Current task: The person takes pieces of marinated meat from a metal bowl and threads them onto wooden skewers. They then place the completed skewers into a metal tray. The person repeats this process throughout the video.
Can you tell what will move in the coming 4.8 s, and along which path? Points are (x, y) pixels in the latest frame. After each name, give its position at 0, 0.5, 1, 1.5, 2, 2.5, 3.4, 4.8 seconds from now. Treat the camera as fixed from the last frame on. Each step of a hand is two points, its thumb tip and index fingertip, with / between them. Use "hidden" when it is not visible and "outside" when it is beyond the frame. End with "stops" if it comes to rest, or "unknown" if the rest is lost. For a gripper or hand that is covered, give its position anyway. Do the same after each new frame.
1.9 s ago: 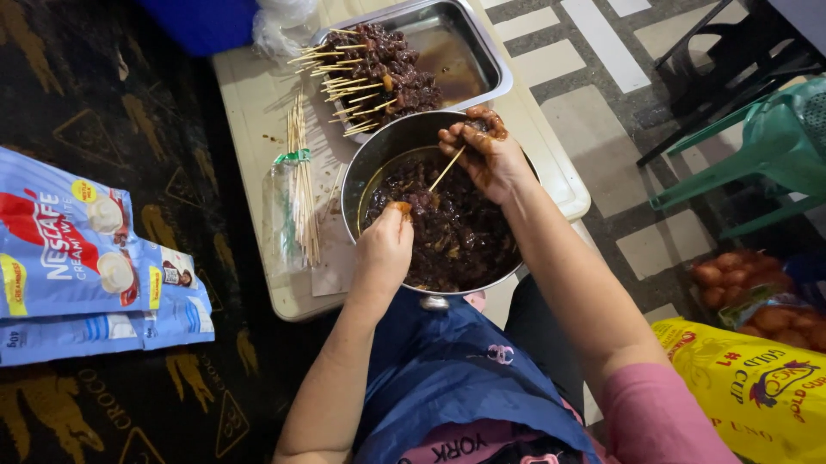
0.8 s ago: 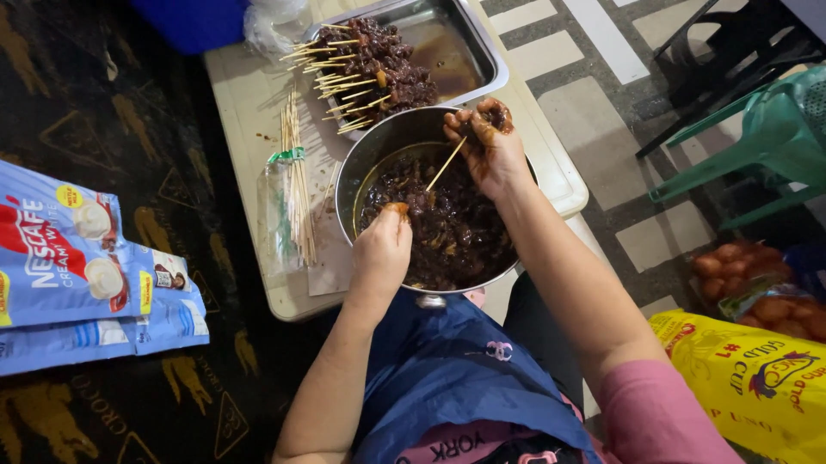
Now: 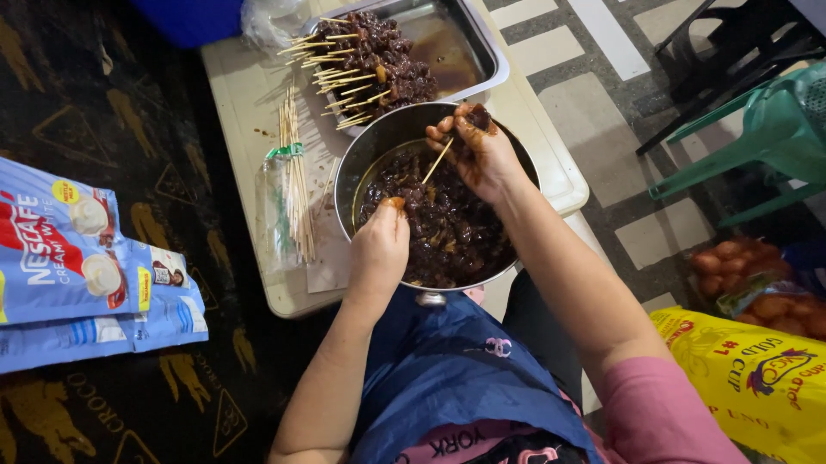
wooden skewer with marinated meat: (421, 186) (424, 190) (426, 190) (429, 189) (428, 187) (432, 178) (440, 183) (442, 159)
piece of dark marinated meat: (472, 122) (469, 132) (469, 136) (471, 137) (468, 138) (471, 135) (467, 133) (446, 158)
left hand: (399, 216)/(400, 214) (403, 216)/(403, 210) (404, 219)/(404, 213) (408, 219)/(407, 209) (408, 216)/(406, 204) (415, 204)/(408, 201) (419, 210)/(427, 198) (422, 189)/(431, 188)
right hand: (458, 116)/(458, 109) (481, 105)/(464, 113) (468, 110)/(465, 105) (478, 104)/(468, 113) (476, 104)/(464, 120) (476, 104)/(465, 117) (476, 95)/(459, 99) (447, 124)/(436, 136)

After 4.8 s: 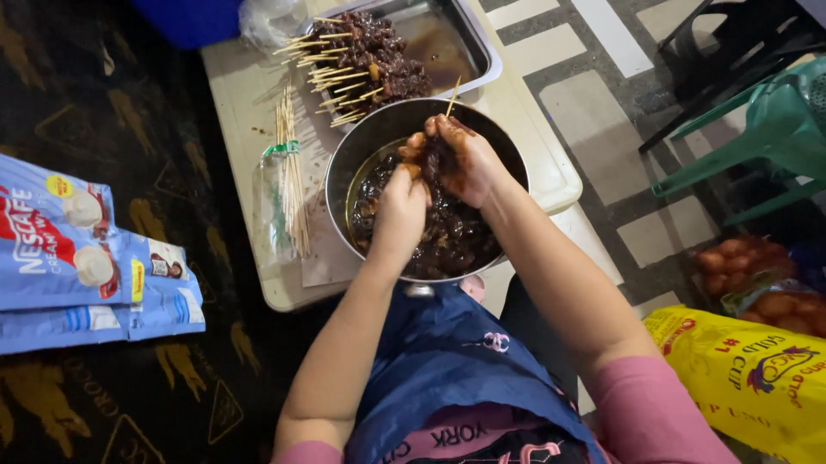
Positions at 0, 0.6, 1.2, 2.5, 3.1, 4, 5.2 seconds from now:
wooden skewer with marinated meat: (434, 152) (402, 148) (381, 146) (424, 166) (427, 169) (427, 171) (436, 177)
piece of dark marinated meat: (438, 151) (407, 128) (383, 118) (426, 164) (429, 167) (431, 167) (438, 174)
piece of dark marinated meat: hidden hidden (458, 149) (460, 110) (459, 114) (467, 122) (468, 124)
left hand: (414, 182)/(424, 182) (385, 185)/(395, 171) (370, 177)/(380, 166) (396, 207)/(397, 203) (397, 207)/(399, 203) (399, 207)/(398, 204) (413, 217)/(410, 215)
right hand: (438, 118)/(427, 129) (420, 143)/(417, 140) (454, 167)/(460, 168) (469, 98)/(470, 100) (460, 107)/(459, 92) (468, 108)/(465, 103) (470, 101)/(467, 101)

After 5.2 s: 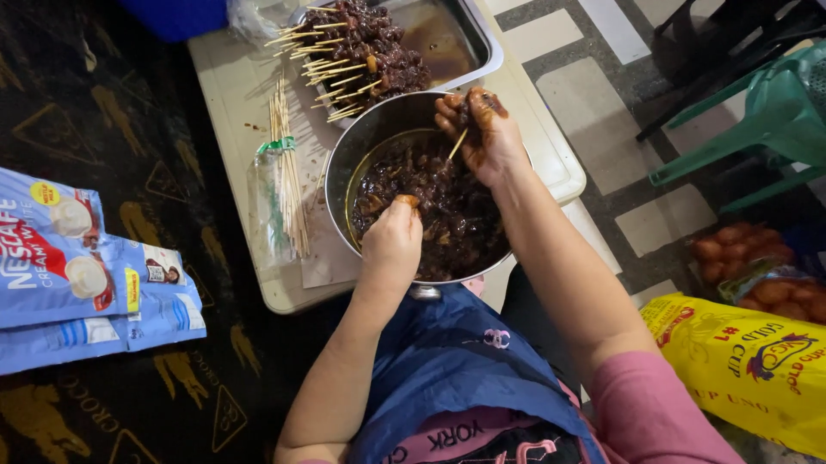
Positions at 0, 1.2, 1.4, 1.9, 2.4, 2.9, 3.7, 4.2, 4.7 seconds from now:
wooden skewer with marinated meat: (438, 174) (444, 167) (446, 165) (440, 154) (402, 133) (406, 130) (434, 167) (437, 173) (437, 165)
piece of dark marinated meat: (440, 170) (448, 162) (449, 160) (439, 156) (401, 139) (405, 137) hidden hidden hidden
piece of dark marinated meat: (470, 117) (471, 115) (472, 117) (446, 134) (405, 111) (410, 111) (441, 159) (444, 168) (445, 156)
piece of dark marinated meat: hidden hidden hidden hidden hidden (459, 156) (485, 105) (485, 113) (491, 109)
left hand: (415, 216)/(412, 213) (417, 213)/(424, 217) (424, 210)/(425, 199) (423, 192)/(431, 187) (378, 172)/(388, 159) (383, 172)/(392, 165) (399, 208)/(395, 214) (400, 211)/(400, 212) (402, 204)/(403, 199)
right hand: (472, 94)/(468, 94) (471, 93)/(459, 97) (473, 97)/(457, 98) (449, 110)/(438, 111) (447, 219)/(448, 217) (456, 169)/(441, 146) (471, 108)/(476, 103) (478, 95)/(470, 92) (472, 128)/(470, 94)

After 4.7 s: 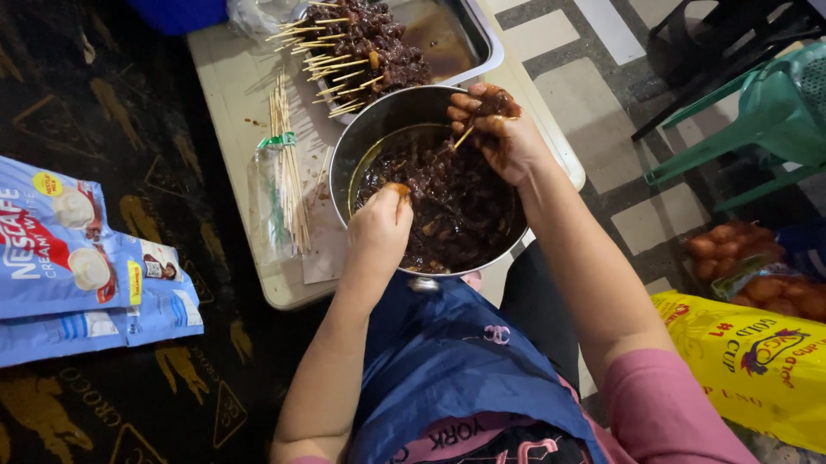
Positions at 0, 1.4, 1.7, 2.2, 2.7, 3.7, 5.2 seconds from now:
wooden skewer with marinated meat: (439, 164) (439, 164) (444, 163) (451, 162) (454, 160) (457, 159) (358, 23)
piece of dark marinated meat: (447, 155) (445, 157) (450, 156) (458, 150) (462, 150) (462, 153) hidden
piece of dark marinated meat: (492, 108) (488, 113) (489, 113) (487, 118) (489, 123) (484, 131) hidden
left hand: (404, 203)/(405, 197) (406, 205)/(406, 198) (416, 207)/(412, 202) (414, 204)/(413, 215) (423, 203)/(426, 199) (429, 196)/(426, 190) (332, 41)/(331, 45)
right hand: (473, 127)/(472, 93) (471, 104)/(469, 107) (471, 103)/(471, 104) (507, 84)/(483, 93) (489, 90)/(484, 98) (492, 95)/(486, 115) (426, 233)/(423, 215)

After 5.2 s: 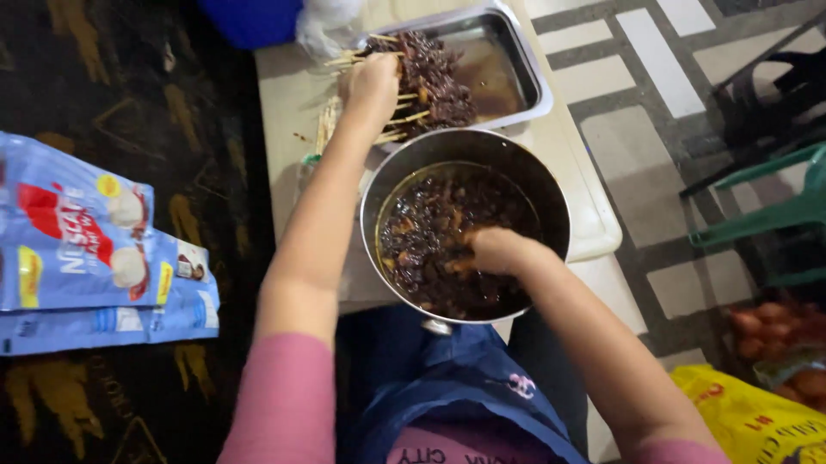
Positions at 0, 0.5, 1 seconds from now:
left hand: (388, 77)/(387, 80) (316, 80)/(308, 90) (303, 124)/(302, 128)
right hand: (451, 271)/(450, 251) (484, 285)/(456, 284) (446, 243)/(445, 227)

